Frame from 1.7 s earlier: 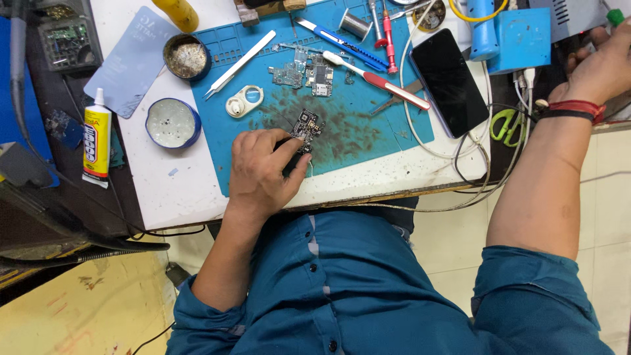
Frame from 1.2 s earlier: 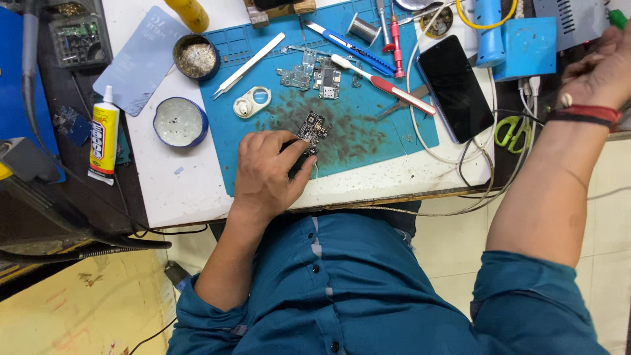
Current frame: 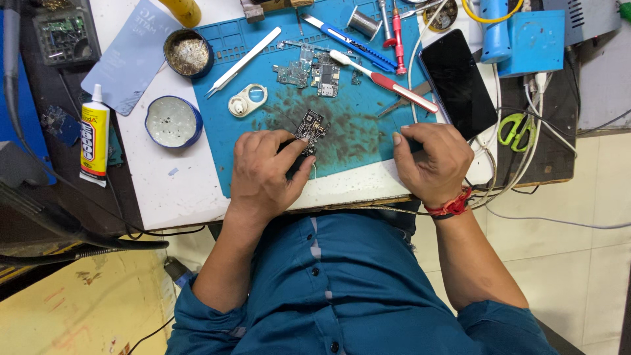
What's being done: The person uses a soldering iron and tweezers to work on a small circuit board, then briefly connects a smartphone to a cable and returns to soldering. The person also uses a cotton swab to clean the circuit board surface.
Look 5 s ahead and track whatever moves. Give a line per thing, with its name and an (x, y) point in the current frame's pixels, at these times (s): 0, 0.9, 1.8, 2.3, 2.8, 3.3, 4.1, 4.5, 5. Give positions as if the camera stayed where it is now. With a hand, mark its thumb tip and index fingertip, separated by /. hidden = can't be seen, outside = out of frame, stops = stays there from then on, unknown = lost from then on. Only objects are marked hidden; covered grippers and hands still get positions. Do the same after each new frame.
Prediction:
red and white toothbrush: (384, 81) (384, 81) (384, 81) (377, 81) (346, 140) (351, 154) (345, 160) (348, 153) (341, 161)
left hand: (310, 160)/(302, 143) (310, 162)/(302, 137) (310, 161)/(302, 138) (309, 162)/(296, 129) stops
right hand: (398, 134)/(406, 131) (342, 165)/(346, 158) (341, 151)/(342, 137) (381, 88)/(383, 77) (360, 154)/(349, 137) (362, 174)/(351, 159) (359, 170)/(348, 157) (360, 168)/(351, 157) (351, 171)/(342, 161)

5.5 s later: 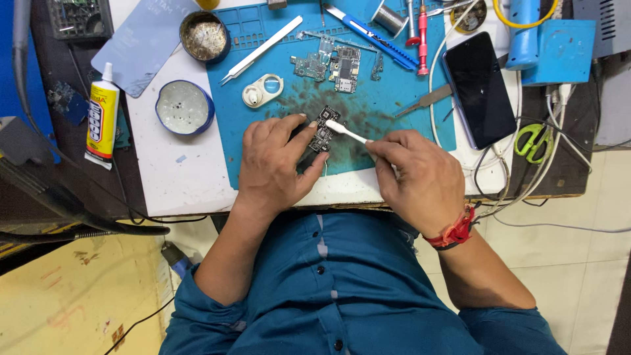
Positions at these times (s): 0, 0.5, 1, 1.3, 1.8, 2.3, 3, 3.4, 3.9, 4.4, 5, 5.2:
red and white toothbrush: (371, 144) (378, 142) (368, 157) (373, 145) (382, 142) (382, 136) (368, 139) (377, 144) (378, 135) (371, 141) (357, 148) (363, 141)
right hand: (374, 163)/(366, 152) (382, 157)/(377, 147) (377, 169)/(369, 156) (378, 164)/(369, 155) (401, 154)/(389, 144) (398, 154)/(375, 139) (393, 156)/(369, 144) (394, 160)/(374, 150) (395, 152)/(374, 147) (386, 157)/(367, 150) stops

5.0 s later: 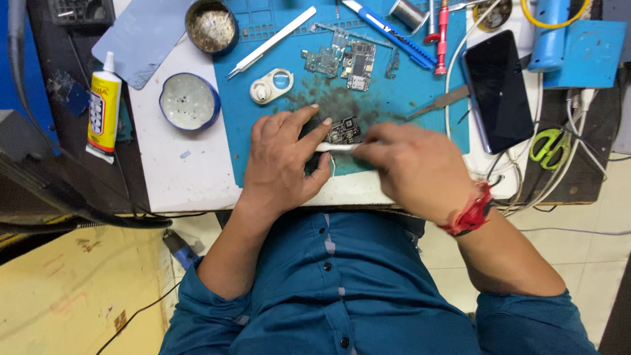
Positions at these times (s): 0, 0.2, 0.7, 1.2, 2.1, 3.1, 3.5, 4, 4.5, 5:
red and white toothbrush: (365, 148) (371, 141) (393, 133) (377, 139) (385, 132) (359, 145) (375, 139) (359, 149) (374, 151) (380, 140)
left hand: (325, 159)/(327, 124) (325, 159)/(327, 125) (324, 160)/(326, 126) (323, 160)/(326, 124) (323, 160)/(326, 126) (320, 160)/(325, 124) (321, 159)/(327, 122) (322, 159)/(326, 121) (322, 164)/(321, 126) (336, 168)/(323, 124)
right hand: (394, 155)/(368, 148) (392, 157)/(372, 149) (402, 152)/(379, 145) (398, 153)/(372, 143) (393, 152)/(372, 142) (387, 151)/(373, 146) (379, 151)/(362, 145) (374, 149)/(361, 141) (373, 163)/(373, 150) (380, 147)/(376, 133)

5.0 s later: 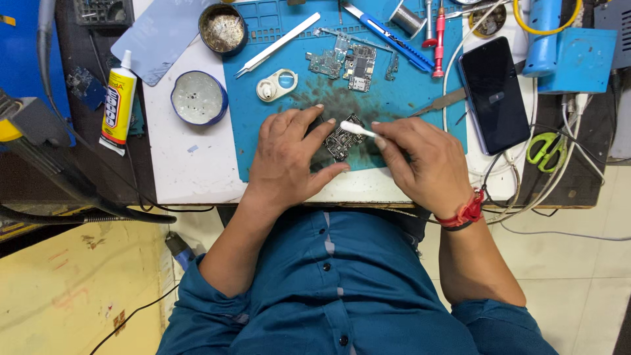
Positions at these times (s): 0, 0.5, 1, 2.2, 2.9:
right hand: (385, 145)/(382, 132) (385, 156)/(369, 142) (382, 155)/(359, 144) (368, 153)/(349, 144) (369, 143)/(356, 130)

